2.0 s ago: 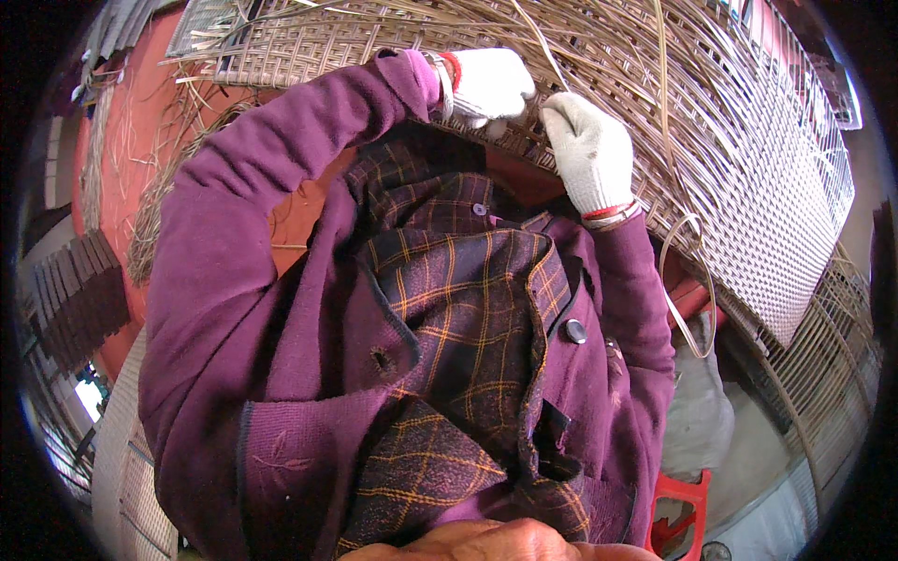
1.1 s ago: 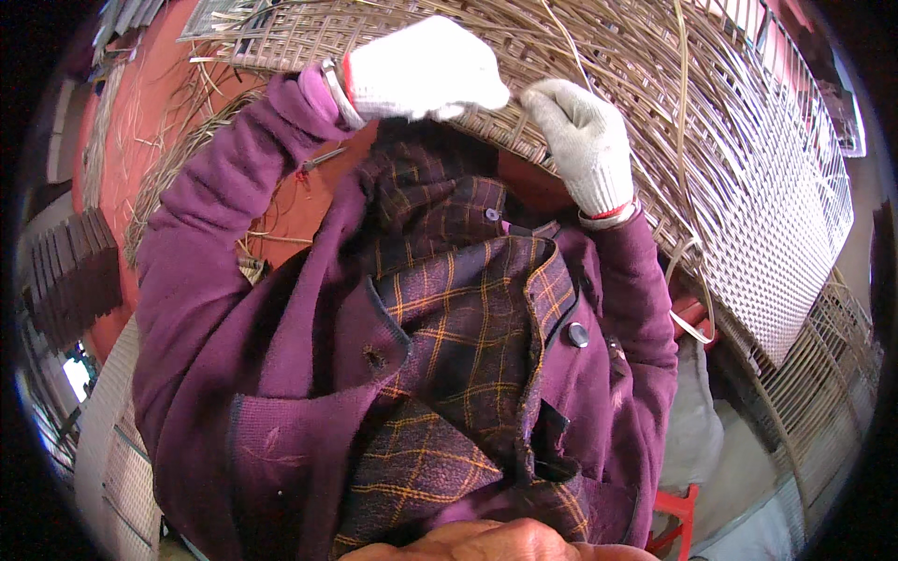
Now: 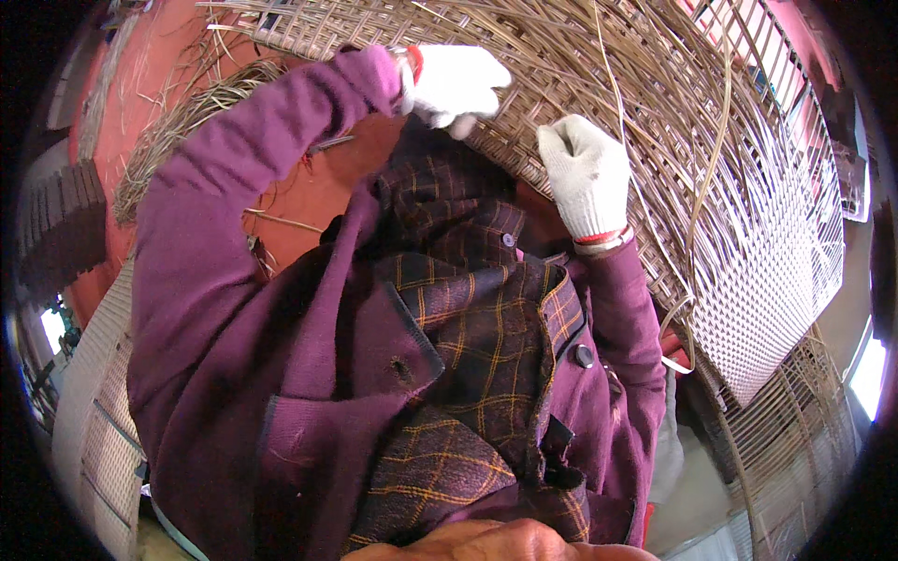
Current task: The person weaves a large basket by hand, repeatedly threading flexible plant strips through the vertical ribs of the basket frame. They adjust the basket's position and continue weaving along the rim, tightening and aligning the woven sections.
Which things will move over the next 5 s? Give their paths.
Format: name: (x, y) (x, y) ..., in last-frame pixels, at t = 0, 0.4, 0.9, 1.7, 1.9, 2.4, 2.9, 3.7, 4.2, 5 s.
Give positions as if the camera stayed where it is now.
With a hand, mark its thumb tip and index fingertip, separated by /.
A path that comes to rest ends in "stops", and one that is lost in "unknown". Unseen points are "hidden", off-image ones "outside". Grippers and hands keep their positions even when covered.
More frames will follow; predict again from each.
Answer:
large woven wicker basket frame: (666, 133) (633, 92) (622, 86) (521, 7) (521, 7) (565, 22) (543, 5) outside stops
short tan weaving strip: (530, 123) (472, 70) (480, 100) (417, 47) (357, 19) (396, 39) (387, 46) (327, 16) (333, 8) (345, 18)
left hand: (498, 109)/(504, 106) (442, 64)/(447, 68) (460, 93)/(458, 95) (394, 50)/(396, 47) (318, 8)/(311, 28) (364, 38)/(380, 30) (369, 40)/(349, 39) (282, 62)/(297, 47) (333, 9)/(329, 16) (314, 31)/(330, 27)
right hand: (542, 128)/(549, 142) (492, 82)/(493, 81) (493, 99)/(501, 101) (420, 48)/(429, 46) (377, 28)/(381, 28) (408, 48)/(420, 59) (386, 50)/(401, 58) (346, 19)/(351, 14) (346, 19)/(351, 10) (364, 13)/(379, 26)

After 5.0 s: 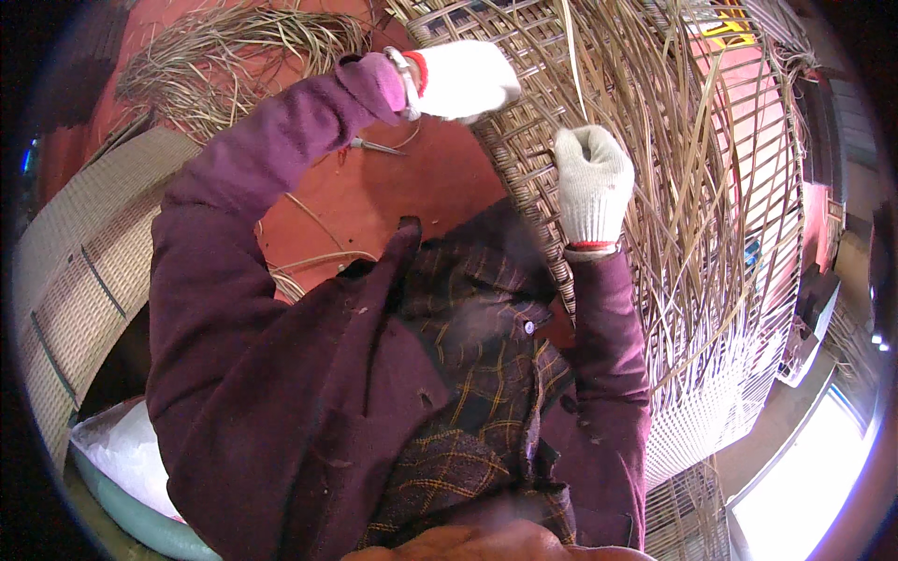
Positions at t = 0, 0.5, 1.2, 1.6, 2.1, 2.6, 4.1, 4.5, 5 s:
large woven wicker basket frame: (673, 217) (676, 221) (678, 201) (674, 191) (675, 195) (675, 195) (676, 191) (643, 284) (645, 296)
short tan weaving strip: (544, 115) (535, 112) (517, 75) (518, 85) (526, 81) (450, 3) hidden hidden hidden
left hand: (511, 103)/(516, 97) (506, 108)/(511, 102) (468, 77)/(473, 63) (469, 72)/(474, 75) (487, 53)/(489, 34) outside outside outside outside
right hand: (566, 130)/(565, 147) (542, 116)/(546, 137) (532, 87)/(537, 101) (530, 97)/(539, 118) (519, 101)/(532, 76) (486, 36)/(491, 8) (548, 237)/(561, 208) (550, 274)/(583, 245) (573, 306)/(602, 296)

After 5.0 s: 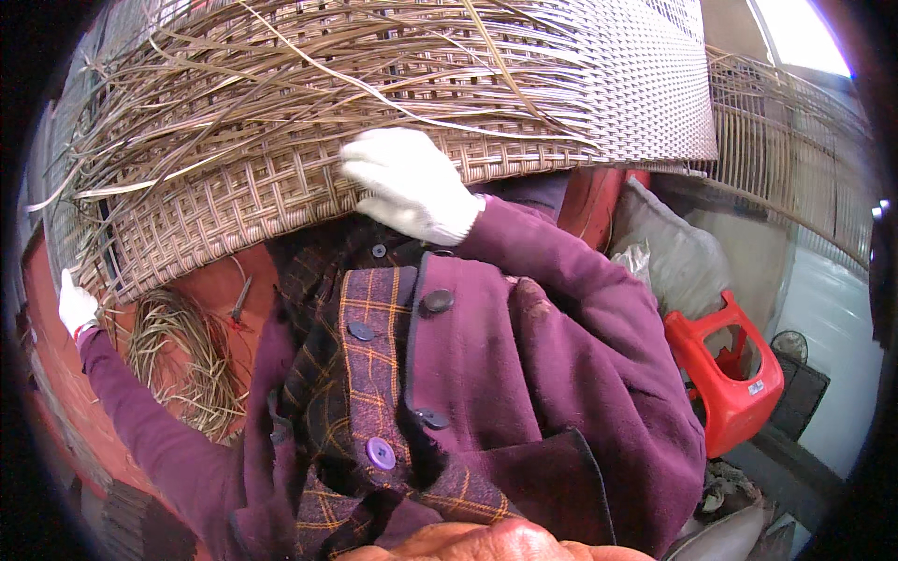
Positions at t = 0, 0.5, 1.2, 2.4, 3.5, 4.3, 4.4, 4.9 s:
large woven wicker basket frame: (421, 84) (421, 80) (427, 72) (451, 61) (499, 64) (482, 43) (483, 41) (491, 40)
left hand: (85, 289)/(78, 275) (296, 156)/(302, 138) (472, 173)/(464, 123) (528, 177)/(543, 140) (546, 177)/(564, 155) (569, 169)/(577, 156) stops
right hand: (365, 211)/(349, 174) (494, 93)/(478, 70) (513, 171)/(519, 121) (569, 182)/(584, 150) (571, 204)/(583, 191) (592, 163)/(608, 153) (594, 165)/(610, 155) (591, 153)/(579, 154)

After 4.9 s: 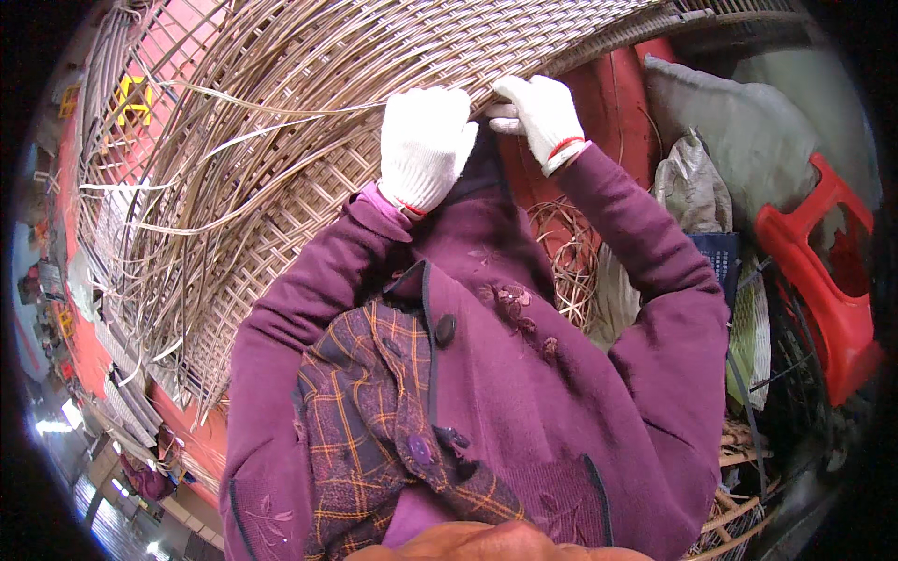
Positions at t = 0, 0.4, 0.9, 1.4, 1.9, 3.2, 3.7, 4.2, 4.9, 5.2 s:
large woven wicker basket frame: (302, 77) (305, 79) (317, 141) (320, 130) (318, 125) (311, 126) (289, 129) (240, 149) (254, 140) (306, 129)
left hand: (474, 130)/(465, 105) (474, 131)/(465, 105) (388, 242)/(382, 216) (314, 272)/(281, 235) (313, 265)/(275, 230) (319, 281)/(297, 240) (276, 294)/(247, 274) (257, 330)/(230, 321) (236, 376)/(215, 368) (233, 350)/(217, 344)
right hand: (498, 83)/(493, 92) (509, 75)/(497, 79) (479, 121)/(479, 120) (362, 226)/(323, 201) (358, 226)/(320, 201) (353, 230)/(327, 215) (304, 284)/(264, 270) (309, 287)/(273, 278) (309, 293)/(271, 285) (304, 304)/(277, 295)

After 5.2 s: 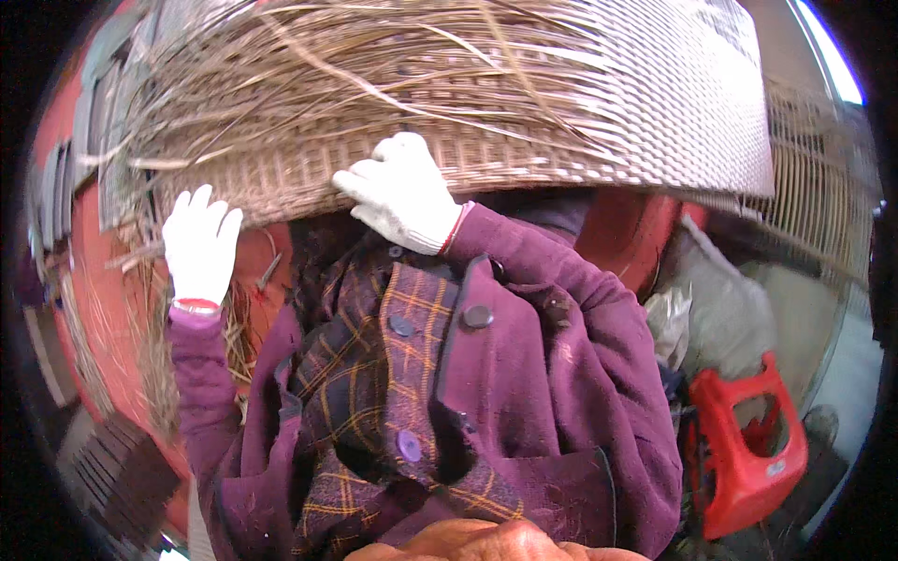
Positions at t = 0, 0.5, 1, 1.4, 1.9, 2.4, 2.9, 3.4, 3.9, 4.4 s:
large woven wicker basket frame: (449, 77) (486, 75) (491, 61) stops
pair of long tan weaving strips: hidden (514, 85) (520, 92) (533, 109) (604, 157) (608, 155) (612, 156) (612, 160) (612, 158) (521, 150)
left hand: (233, 205)/(222, 186) (506, 149)/(521, 153) (499, 127)/(517, 141) (530, 144)/(542, 144) (570, 131)/(570, 135) (582, 128)/(586, 133) (584, 177)/(593, 160) (587, 180)/(598, 166) (584, 173)/(594, 162) (574, 161)/(586, 158)
right hand: (359, 215)/(345, 186) (596, 180)/(604, 169) (585, 156)/(594, 146) (589, 151)/(596, 143) (634, 182)/(642, 171) (640, 187)/(647, 175) (637, 170)/(638, 159) (638, 179)/(639, 167) (636, 182)/(636, 169) (712, 194)/(710, 181)

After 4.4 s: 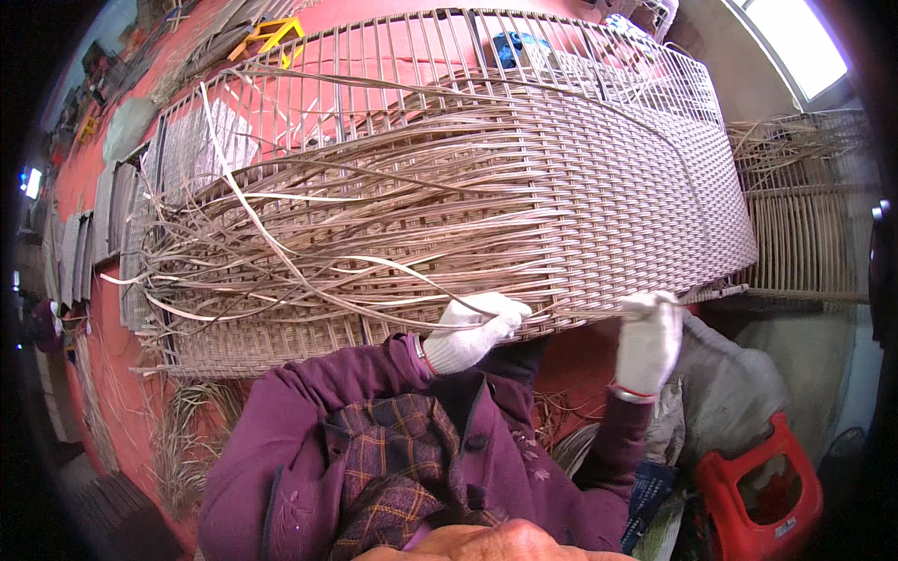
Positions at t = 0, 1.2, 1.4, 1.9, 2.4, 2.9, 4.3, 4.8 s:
pair of long tan weaving strips: (456, 323) (296, 306) (272, 330) (391, 372) (426, 343) (436, 311) (535, 371) (535, 301)
left hand: (511, 320)/(524, 313) (199, 282)/(220, 276) (142, 293)/(156, 288) (366, 321)/(389, 339) (464, 357)/(468, 374) (411, 358)/(426, 337) (446, 351)/(455, 344) (511, 319)/(523, 308)
right hand: (665, 311)/(662, 298) (426, 312)/(425, 300) (449, 335)/(450, 327) (547, 360)/(549, 367) (401, 291)/(398, 281) (440, 319)/(425, 319) (454, 364)/(451, 357) (539, 314)/(537, 301)

